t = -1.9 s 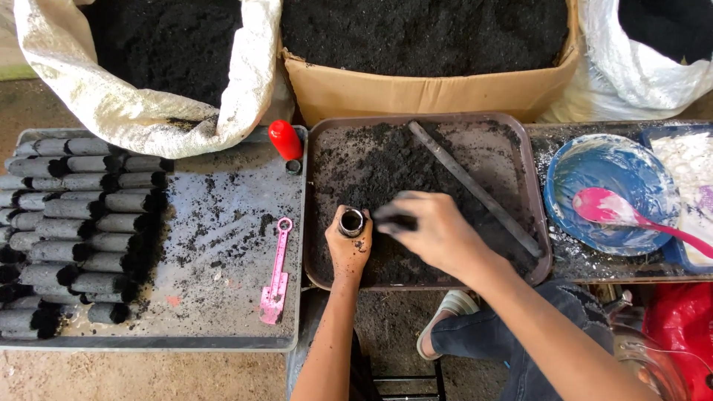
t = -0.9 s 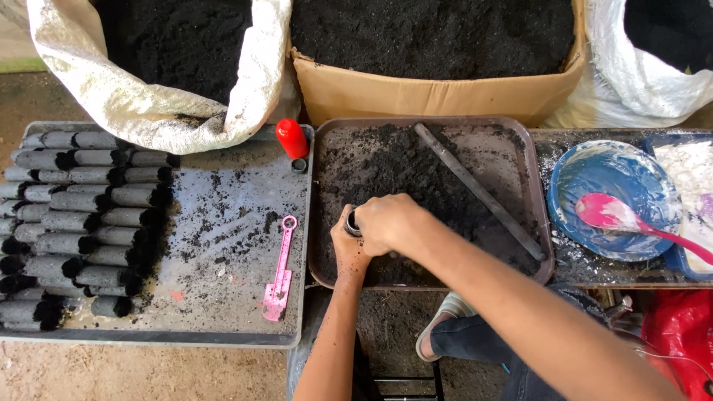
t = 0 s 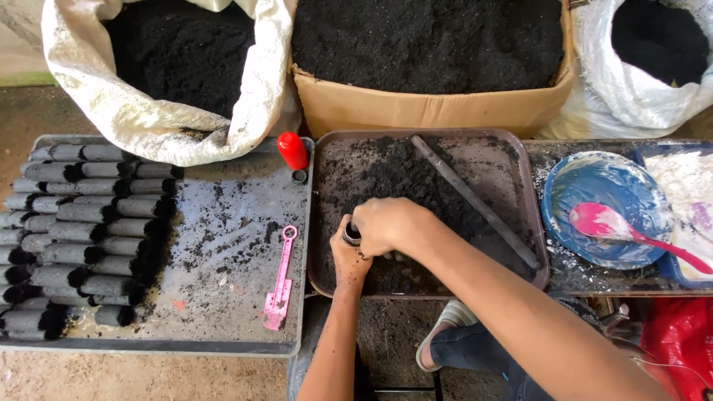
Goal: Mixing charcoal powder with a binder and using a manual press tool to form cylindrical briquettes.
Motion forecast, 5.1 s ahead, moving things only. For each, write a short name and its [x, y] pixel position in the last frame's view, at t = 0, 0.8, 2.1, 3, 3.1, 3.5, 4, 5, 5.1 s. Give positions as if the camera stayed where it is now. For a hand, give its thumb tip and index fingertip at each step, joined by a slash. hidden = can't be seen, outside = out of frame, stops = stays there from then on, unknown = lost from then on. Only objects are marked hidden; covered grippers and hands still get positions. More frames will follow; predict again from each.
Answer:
left hand: [375, 232]/[368, 229] [375, 234]/[367, 231] [359, 220]/[363, 236] [372, 232]/[366, 228] [372, 233]/[362, 219] [375, 232]/[369, 225] [370, 228]/[365, 223] [365, 223]/[364, 227] [367, 223]/[364, 226]
right hand: [374, 245]/[380, 249] [367, 253]/[370, 247] [373, 258]/[377, 259] [371, 254]/[377, 255] [365, 252]/[373, 253] [369, 241]/[366, 233] [367, 252]/[355, 237] [473, 207]/[484, 193] [474, 193]/[499, 180]

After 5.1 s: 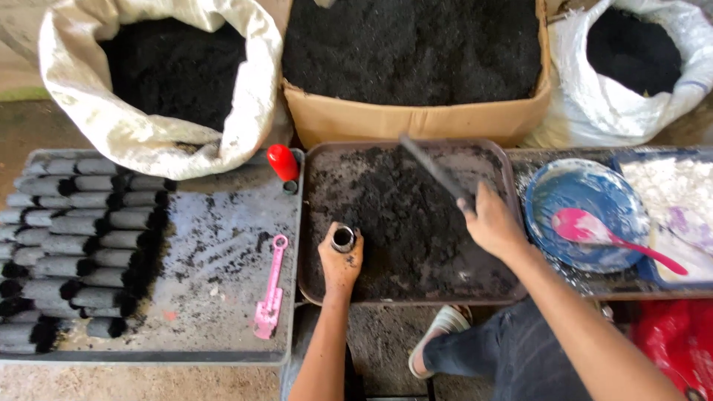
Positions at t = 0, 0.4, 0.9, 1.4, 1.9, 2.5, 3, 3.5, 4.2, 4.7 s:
dark wooden tamping rod: [461, 198] [504, 116] [416, 161] [354, 196] [352, 214] [356, 212] [335, 182] [334, 212] [347, 174] [343, 196]
left hand: [355, 230]/[352, 233] [356, 230]/[350, 236] [358, 232]/[352, 233] [358, 243]/[357, 232] [349, 233]/[347, 233] [353, 228]/[349, 243] [360, 234]/[357, 247] [361, 238]/[356, 249] [359, 231]/[352, 241] [355, 229]/[347, 246]
right hand: [456, 199]/[480, 186] [475, 105]/[476, 150] [353, 153]/[374, 196] [312, 199]/[333, 239] [316, 214]/[337, 238] [314, 218]/[337, 247] [304, 208]/[332, 230] [299, 212]/[328, 235] [307, 200]/[328, 217] [304, 225]/[332, 239]

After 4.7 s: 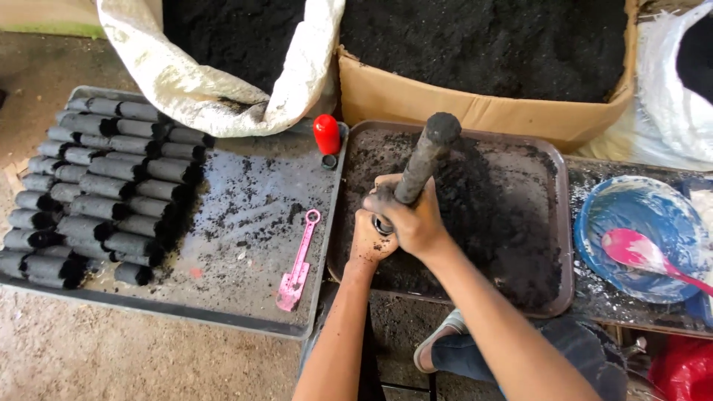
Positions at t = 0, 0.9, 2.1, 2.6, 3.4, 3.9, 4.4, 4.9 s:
dark wooden tamping rod: [413, 178] [419, 177] [428, 179] [433, 176] [396, 187] [402, 172] [432, 137] [395, 161]
left hand: [399, 215]/[389, 231] [403, 206]/[392, 227] [404, 221]/[381, 201] [400, 209]/[395, 224] [400, 217]/[387, 225] [404, 207]/[389, 192] [404, 210]/[397, 216] [396, 206]/[386, 217]
right hand: [364, 202]/[390, 222] [374, 189]/[391, 217] [381, 183]/[402, 214] [385, 184]/[403, 207] [356, 195]/[382, 207] [361, 182]/[374, 183] [385, 154]/[407, 176] [362, 188]/[370, 184]

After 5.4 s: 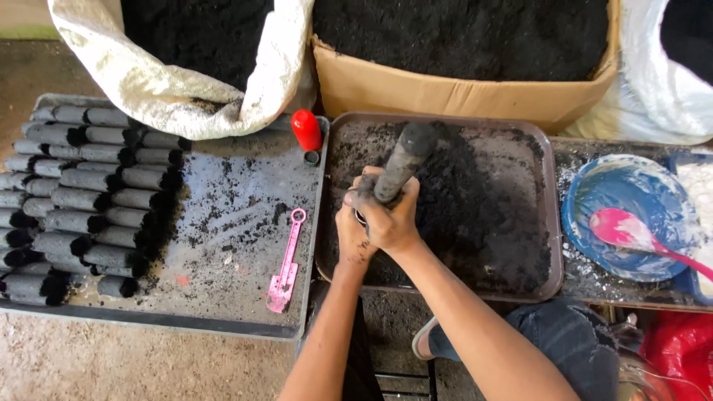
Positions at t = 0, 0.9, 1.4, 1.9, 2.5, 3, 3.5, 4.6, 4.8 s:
dark wooden tamping rod: [391, 180] [346, 173] [380, 181] [377, 152] [372, 174] [376, 172] [387, 132] [559, 174] [611, 187]
silver metal tube mold: [361, 216] [361, 217] [361, 217] [362, 205] [354, 218] [357, 210] [363, 202] [366, 223] [363, 230]
left hand: [378, 207]/[372, 219] [374, 205]/[367, 212] [374, 205]/[369, 214] [376, 198]/[376, 210] [338, 187]/[353, 169] [363, 186]/[369, 190] [381, 198]/[372, 210] [390, 219]/[373, 215] [388, 222]/[362, 208]
right hand: [348, 190]/[369, 210] [319, 204]/[322, 182] [338, 187]/[376, 213] [338, 192]/[341, 188] [325, 199]/[331, 194] [337, 191]/[357, 210] [343, 172]/[349, 175] [542, 149]/[545, 170] [617, 161]/[602, 199]

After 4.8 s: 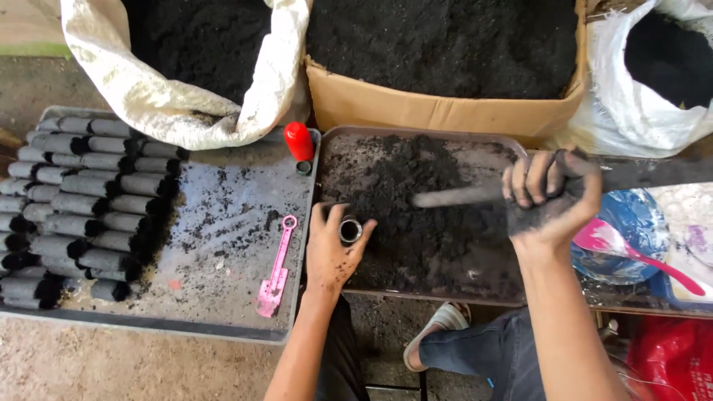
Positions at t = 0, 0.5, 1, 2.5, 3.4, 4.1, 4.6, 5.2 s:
dark wooden tamping rod: [563, 182] [545, 160] [489, 266] [342, 298] [316, 280] [340, 268] [419, 239] [439, 227]
silver metal tube mold: [350, 231] [343, 219] [361, 221] [265, 227] [272, 230] [311, 234] [400, 207] [425, 193]
short cylindrical charcoal briquette: hidden hidden hidden hidden [246, 206] [228, 196] [228, 196] [237, 197]
left hand: [373, 222]/[349, 210] [338, 226]/[354, 225] [360, 233]/[355, 207] [255, 208]/[267, 215] [278, 218]/[280, 223] [300, 223]/[317, 219] [396, 212]/[377, 196] [242, 215]/[224, 182]
right hand: [565, 158]/[557, 193] [509, 126]/[492, 164] [476, 271]/[474, 235] [377, 344]/[391, 324] [339, 317]/[353, 299] [352, 296]/[350, 288] [428, 266]/[445, 252] [448, 250]/[461, 241]

